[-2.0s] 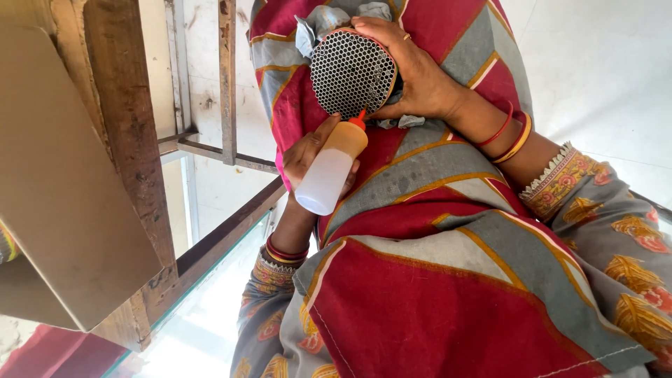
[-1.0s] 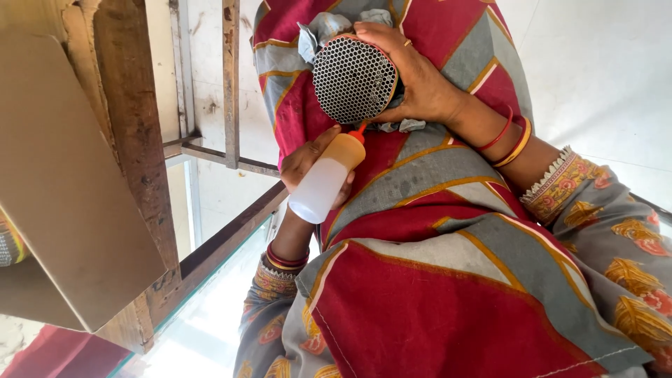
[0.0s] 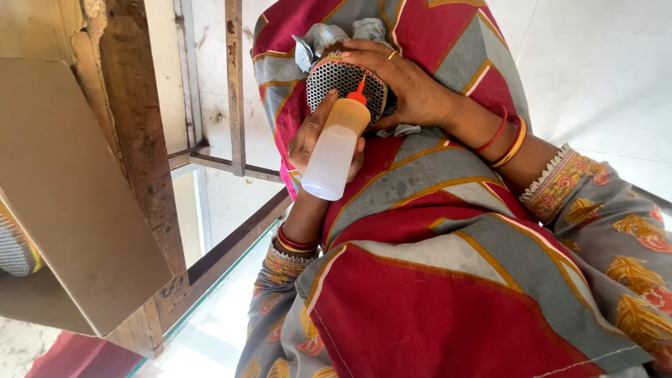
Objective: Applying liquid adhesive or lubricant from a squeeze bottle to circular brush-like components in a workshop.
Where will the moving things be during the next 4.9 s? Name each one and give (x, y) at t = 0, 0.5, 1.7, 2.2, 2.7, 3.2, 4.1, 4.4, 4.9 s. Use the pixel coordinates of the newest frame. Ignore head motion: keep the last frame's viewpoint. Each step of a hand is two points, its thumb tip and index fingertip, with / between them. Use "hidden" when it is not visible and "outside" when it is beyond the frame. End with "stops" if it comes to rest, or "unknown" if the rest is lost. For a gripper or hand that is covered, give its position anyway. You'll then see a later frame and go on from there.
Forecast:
translucent squeeze bottle with red nozzle: (336, 147) (336, 151) (337, 157) (336, 157) (336, 160) (337, 162) (335, 165) stops
left hand: (366, 134)/(328, 101) (366, 137)/(329, 103) (365, 140)/(332, 105) (365, 142)/(332, 108) (364, 145)/(332, 111) (364, 146)/(332, 113) (363, 149)/(333, 121) (363, 149)/(338, 127) (362, 154)/(336, 129)
right hand: (369, 129)/(344, 59) (367, 129)/(346, 57) (366, 128)/(348, 54) (367, 129)/(349, 53) (367, 128)/(349, 52) (368, 128)/(350, 50) (367, 127)/(349, 48) stops

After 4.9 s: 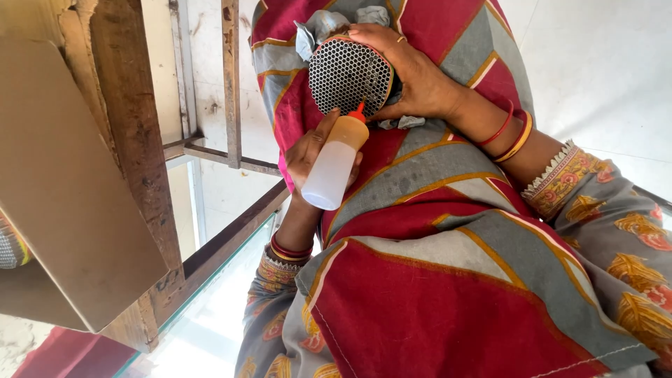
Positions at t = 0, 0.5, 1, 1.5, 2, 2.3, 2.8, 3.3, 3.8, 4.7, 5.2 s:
translucent squeeze bottle with red nozzle: (335, 162) (335, 164) (334, 166) (332, 167) (329, 170) (328, 172) (323, 175) (333, 139) (337, 142) (338, 148) (339, 149)
left hand: (364, 148)/(339, 123) (363, 150)/(333, 119) (362, 154)/(333, 122) (362, 156)/(334, 126) (359, 158)/(331, 128) (358, 159)/(335, 135) (352, 161)/(328, 129) (362, 127)/(326, 86) (368, 129)/(334, 91) (368, 130)/(334, 93) (368, 132)/(336, 96)
right hand: (370, 122)/(354, 36) (369, 121)/(354, 33) (367, 121)/(355, 33) (367, 121)/(355, 31) (365, 121)/(355, 31) (365, 120)/(356, 29) (366, 121)/(356, 32) (371, 125)/(345, 52) (373, 125)/(347, 52) (372, 123)/(350, 49) (372, 124)/(350, 48)

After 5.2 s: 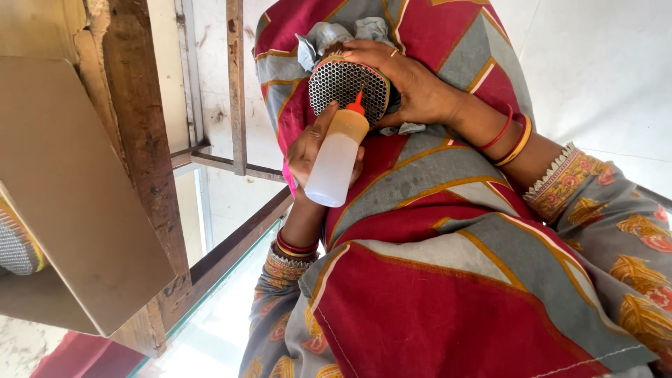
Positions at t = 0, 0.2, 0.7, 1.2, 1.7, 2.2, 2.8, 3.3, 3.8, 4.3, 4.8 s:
translucent squeeze bottle with red nozzle: (337, 155) (338, 154) (337, 155) (338, 157) (338, 160) (337, 162) (335, 167) stops
left hand: (365, 138)/(333, 105) (363, 138)/(329, 104) (362, 140)/(330, 106) (363, 141)/(329, 111) (362, 144)/(331, 111) (364, 148)/(334, 119) (363, 153)/(329, 120) (362, 155)/(330, 121) (361, 156)/(329, 123) (359, 159)/(328, 126) (358, 161)/(330, 126)
right hand: (370, 130)/(347, 58) (370, 129)/(346, 57) (369, 129)/(346, 57) (369, 129)/(347, 54) (368, 129)/(347, 53) (368, 128)/(348, 51) (369, 128)/(350, 50) stops

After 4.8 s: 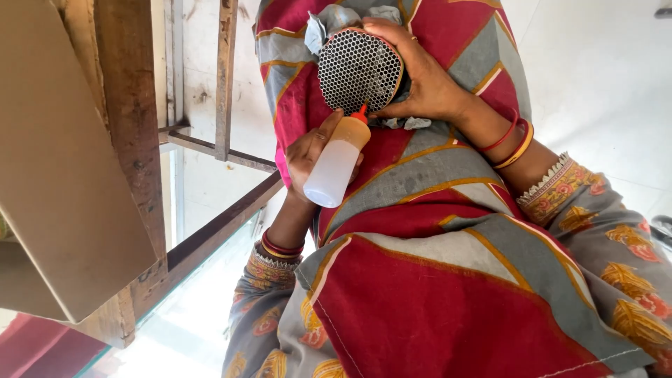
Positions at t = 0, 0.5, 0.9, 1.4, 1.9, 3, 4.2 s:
translucent squeeze bottle with red nozzle: (337, 161) (333, 160) (334, 165) (334, 165) (332, 169) (339, 132) (343, 139)
left hand: (362, 152)/(337, 113) (361, 150)/(335, 115) (360, 157)/(335, 118) (361, 155)/(336, 117) (360, 160)/(337, 129) (369, 120)/(337, 82) (372, 125)/(343, 93)
right hand: (373, 120)/(366, 28) (371, 118)/(362, 36) (372, 119)/(366, 32) (373, 119)/(366, 33) (373, 119)/(365, 32) (379, 123)/(359, 47) (380, 121)/(362, 41)

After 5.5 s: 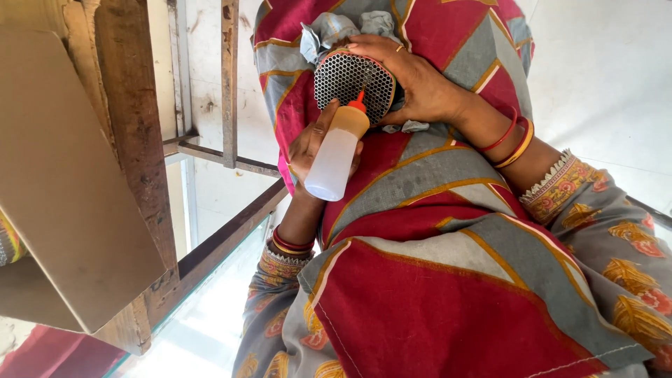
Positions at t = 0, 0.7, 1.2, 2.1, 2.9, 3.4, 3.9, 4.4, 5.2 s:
translucent squeeze bottle with red nozzle: (337, 151) (333, 159) (334, 161) (335, 163) (333, 165) (334, 171) stops
left hand: (364, 137)/(333, 103) (362, 143)/(331, 108) (362, 147)/(331, 110) (361, 149)/(333, 114) (359, 155)/(331, 116) (360, 157)/(333, 121) (358, 157)/(330, 125) (357, 161)/(335, 132) (357, 163)/(331, 129)

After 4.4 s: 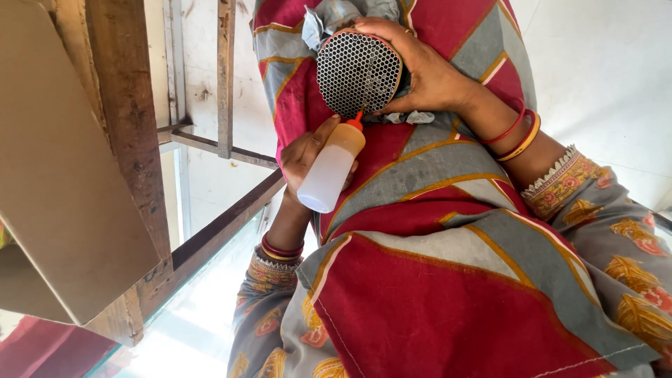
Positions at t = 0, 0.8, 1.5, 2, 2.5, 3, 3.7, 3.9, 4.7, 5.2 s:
translucent squeeze bottle with red nozzle: (332, 166) (332, 166) (327, 166) (348, 146) (355, 151) (357, 145) (345, 144) (337, 150) (337, 159) (346, 157)
left hand: (360, 154)/(339, 124) (360, 157)/(334, 121) (360, 154)/(338, 120) (378, 136)/(351, 96) (384, 142)/(365, 110) (383, 137)/(366, 109) (372, 129)/(353, 110) (367, 135)/(342, 106) (365, 142)/(342, 112) (375, 144)/(352, 107)

